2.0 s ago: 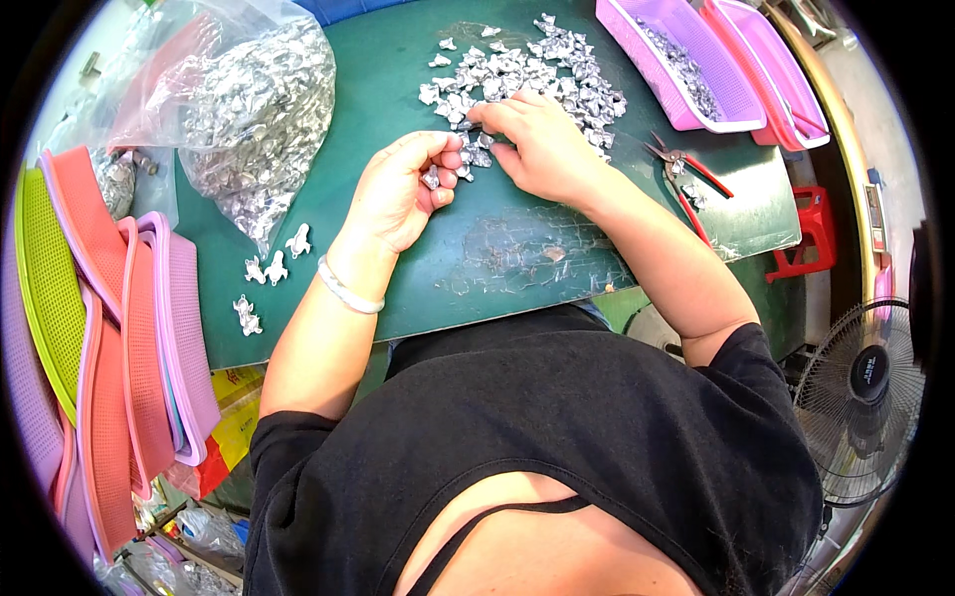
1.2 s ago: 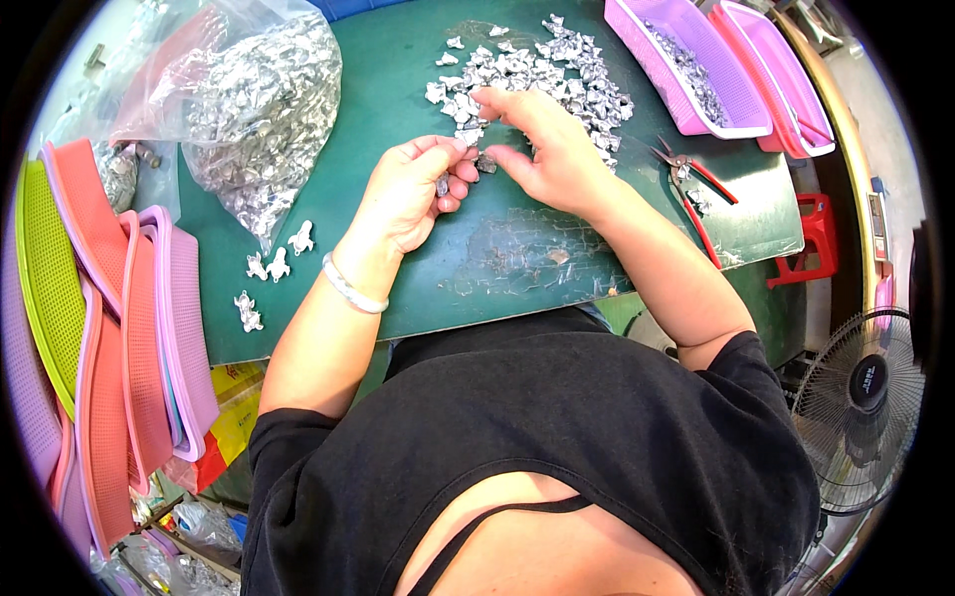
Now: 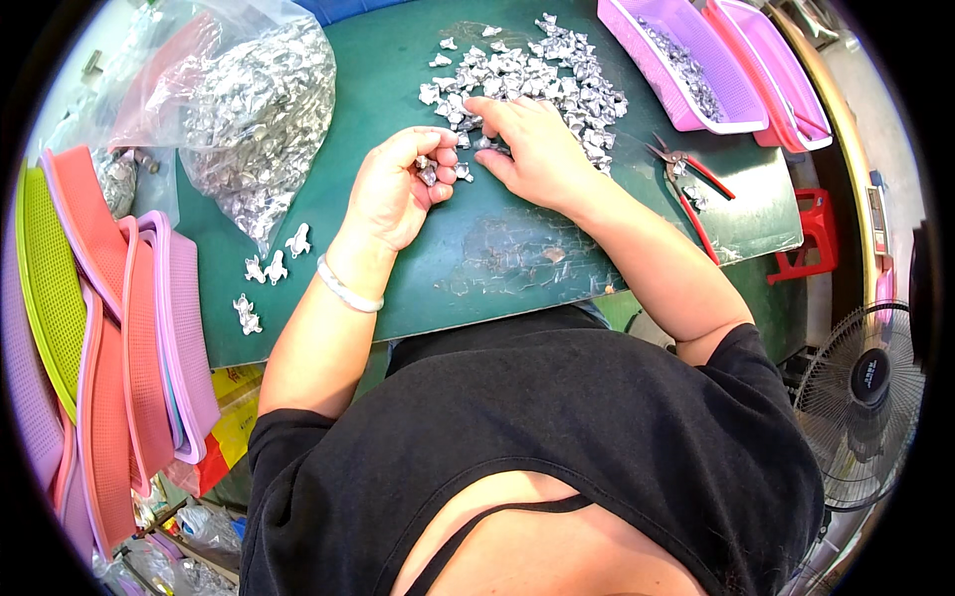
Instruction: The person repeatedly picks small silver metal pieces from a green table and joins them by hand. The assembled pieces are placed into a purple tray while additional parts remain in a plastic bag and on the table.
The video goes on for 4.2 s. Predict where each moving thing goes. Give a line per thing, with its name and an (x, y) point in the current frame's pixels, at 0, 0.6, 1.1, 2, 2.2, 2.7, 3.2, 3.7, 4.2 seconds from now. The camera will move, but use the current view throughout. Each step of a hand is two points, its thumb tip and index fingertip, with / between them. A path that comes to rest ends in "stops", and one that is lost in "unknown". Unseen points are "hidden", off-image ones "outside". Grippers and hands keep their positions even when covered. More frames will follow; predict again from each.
handful of silver metal pieces: (427, 170) (438, 188) (437, 183) (439, 172) (437, 166) (453, 190) (435, 180) stops
left hand: (429, 135)/(448, 136) (454, 145)/(463, 156) (448, 146)/(458, 160) (439, 134)/(454, 138) (433, 131)/(449, 131) (470, 151)/(476, 162) (441, 135)/(452, 153) (446, 138)/(450, 156) (452, 143)/(461, 154)
right hand: (490, 149)/(473, 106) (482, 152)/(467, 93) (487, 152)/(469, 93) (504, 146)/(474, 93) (518, 153)/(480, 118) (497, 155)/(475, 99) (477, 183)/(454, 114) (491, 166)/(457, 121) (495, 145)/(474, 95)

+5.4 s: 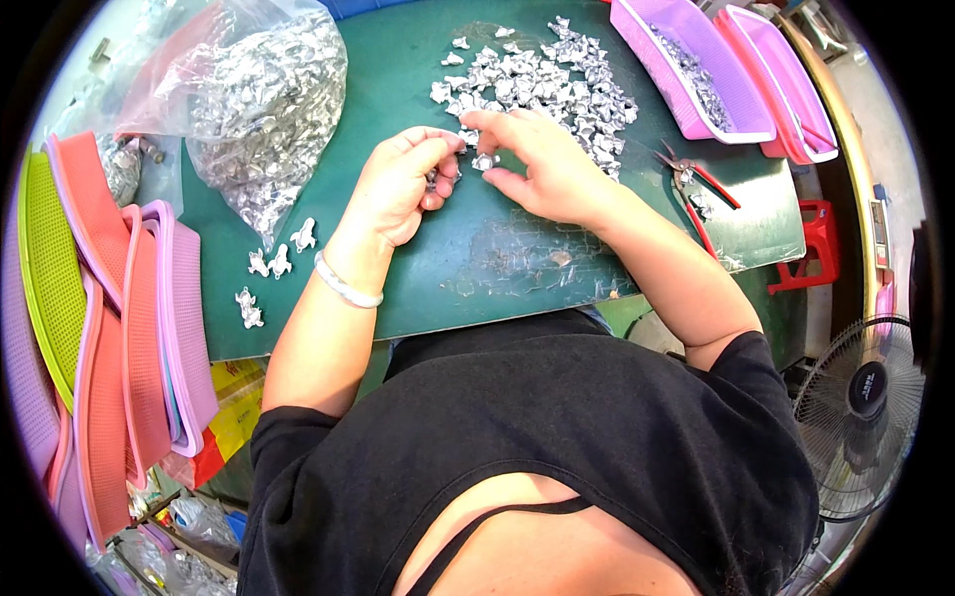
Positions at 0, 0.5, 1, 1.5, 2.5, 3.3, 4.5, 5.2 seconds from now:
handful of silver metal pieces: (431, 179) (440, 188) (392, 152) (400, 160) (422, 178) (432, 181) (414, 167) (417, 175)
left hand: (451, 139)/(458, 147) (462, 146)/(469, 161) (391, 113)/(399, 123) (409, 118)/(421, 124) (442, 140)/(451, 156) (446, 136)/(458, 151) (414, 123)/(420, 139) (431, 133)/(444, 140)
right hand: (496, 173)/(467, 124) (490, 167)/(476, 97) (485, 166)/(463, 111) (472, 172)/(450, 123) (490, 167)/(464, 119) (490, 149)/(471, 96) (486, 173)/(449, 115) (487, 157)/(461, 107)

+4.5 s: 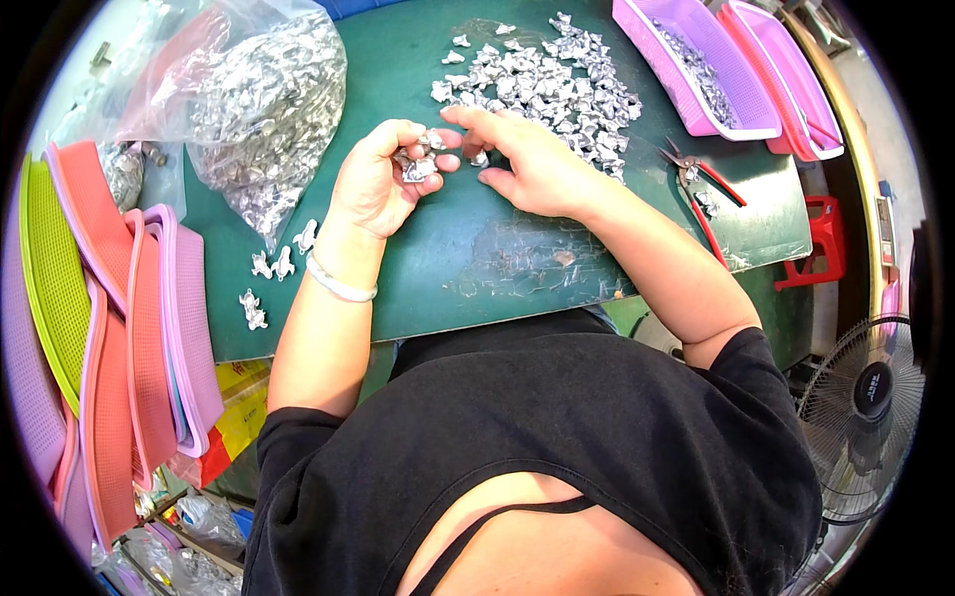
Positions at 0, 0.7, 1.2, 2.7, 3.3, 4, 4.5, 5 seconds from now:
handful of silver metal pieces: (416, 167) (420, 175) (435, 186) hidden (448, 166) (461, 168) (454, 175) (456, 175)
small silver metal piece: hidden hidden hidden (503, 150) (506, 119) (492, 129) stops
left hand: (415, 123)/(422, 139) (433, 133)/(446, 140) (455, 143)/(461, 161) (426, 121)/(412, 129) (459, 130)/(474, 130) (468, 127)/(486, 143) (470, 133)/(481, 156) unknown
right hand: (489, 172)/(451, 114) (490, 156)/(463, 106) (496, 134)/(471, 88) (504, 134)/(482, 98) (512, 117)/(494, 102) (504, 128)/(492, 125) (505, 132)/(482, 121) (506, 131)/(481, 117)

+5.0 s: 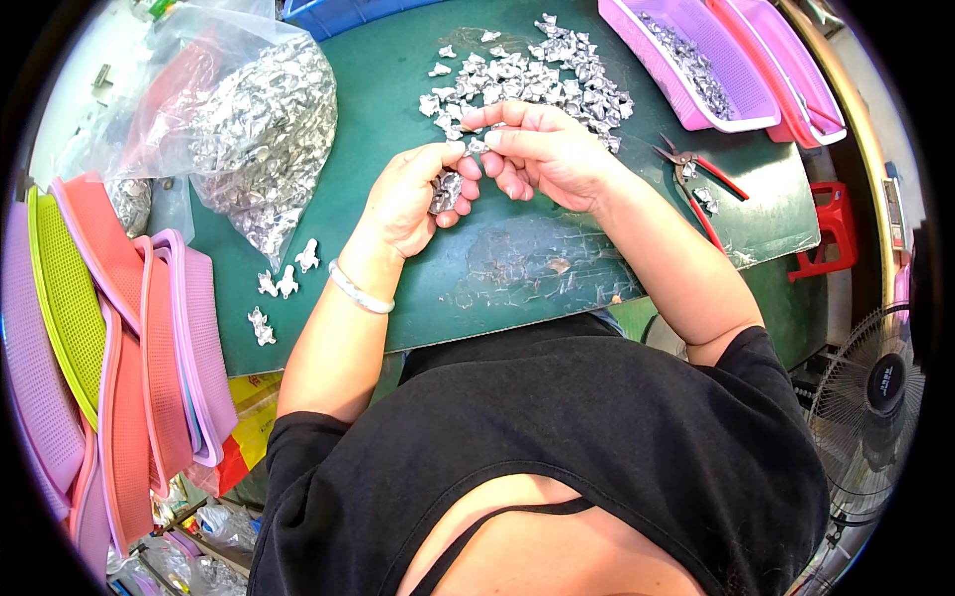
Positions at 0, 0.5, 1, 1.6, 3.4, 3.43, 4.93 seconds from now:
handful of silver metal pieces: (446, 189) (448, 189) (424, 182) (418, 176) (412, 177) (413, 179) (423, 181)
small silver metal piece: (477, 146) (477, 148) (448, 144) (428, 152) hidden hidden hidden
right hand: (492, 141)/(468, 128) (488, 145)/(466, 117) (503, 162)/(473, 115) (492, 148)/(476, 108) (492, 158)/(455, 119) (491, 156)/(455, 116) (486, 146)/(471, 85)

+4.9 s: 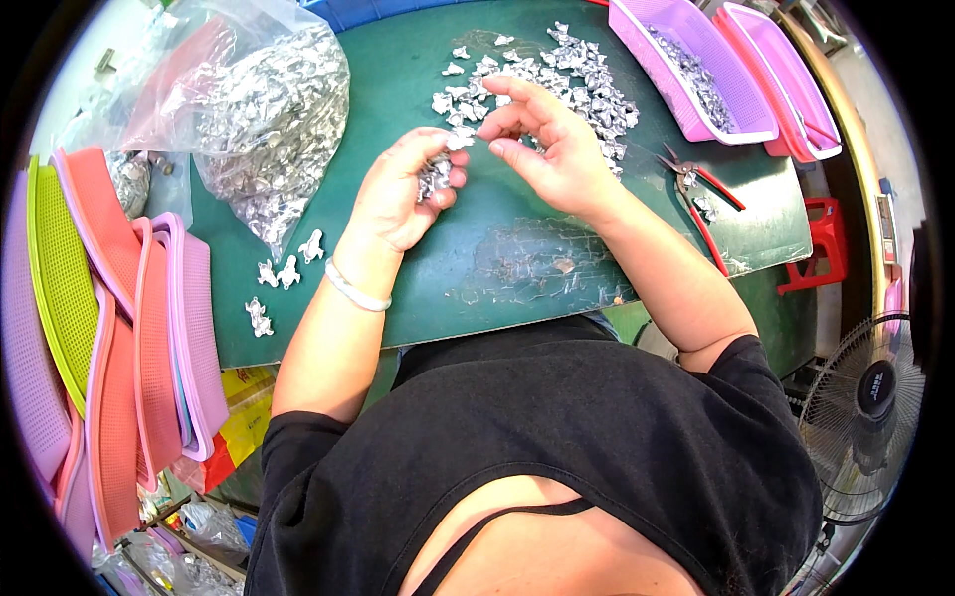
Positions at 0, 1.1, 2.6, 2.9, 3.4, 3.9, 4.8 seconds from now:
handful of silver metal pieces: (434, 176) (446, 187) (433, 175) (412, 160) (419, 171) (440, 182) (436, 183)
small silver metal piece: hidden hidden hidden hidden (477, 152) (471, 141) (462, 139)
left hand: (435, 137)/(445, 138) (460, 147)/(470, 163) (431, 136)/(446, 140) (394, 119)/(416, 127) (426, 131)/(434, 128) (451, 143)/(463, 149) (443, 142)/(458, 149)
right hand: (500, 145)/(489, 85) (489, 150)/(480, 81) (500, 139)/(483, 74) (492, 132)/(463, 86) (493, 147)/(459, 116) (486, 132)/(472, 93) (495, 130)/(472, 90)

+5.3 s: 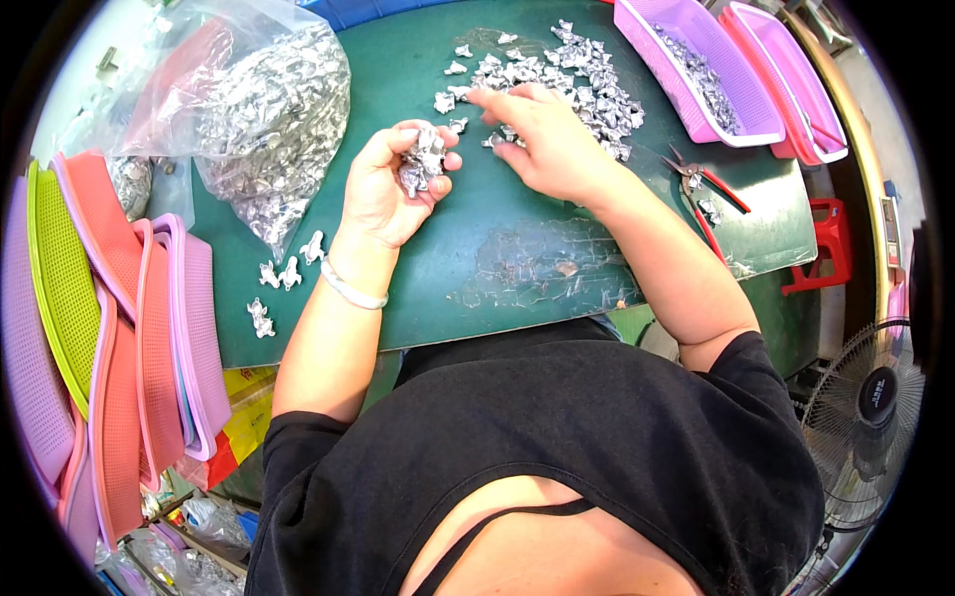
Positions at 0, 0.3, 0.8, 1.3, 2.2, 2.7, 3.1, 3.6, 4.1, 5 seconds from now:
handful of silver metal pieces: (421, 164) (425, 168) (430, 175) (445, 184) (445, 183) (442, 188) (375, 90) (203, 5) hidden hidden
small silver metal piece: hidden (495, 151) (485, 143) (471, 141) (474, 138) hidden hidden hidden hidden hidden
left hand: (409, 130)/(430, 127) (419, 126)/(439, 128) (433, 135)/(449, 137) (452, 141)/(467, 154) (454, 143)/(462, 152) (451, 146)/(460, 156) (383, 33)/(395, 48) outside (202, 11)/(202, 19) (459, 130)/(467, 140)
right hand: (503, 135)/(476, 94) (506, 136)/(478, 94) (505, 147)/(471, 93) (490, 150)/(470, 83) (496, 142)/(475, 84) (599, 54)/(606, 6) (728, 82)/(743, 53) (705, 110)/(713, 81) (604, 97)/(595, 58) (481, 136)/(449, 85)

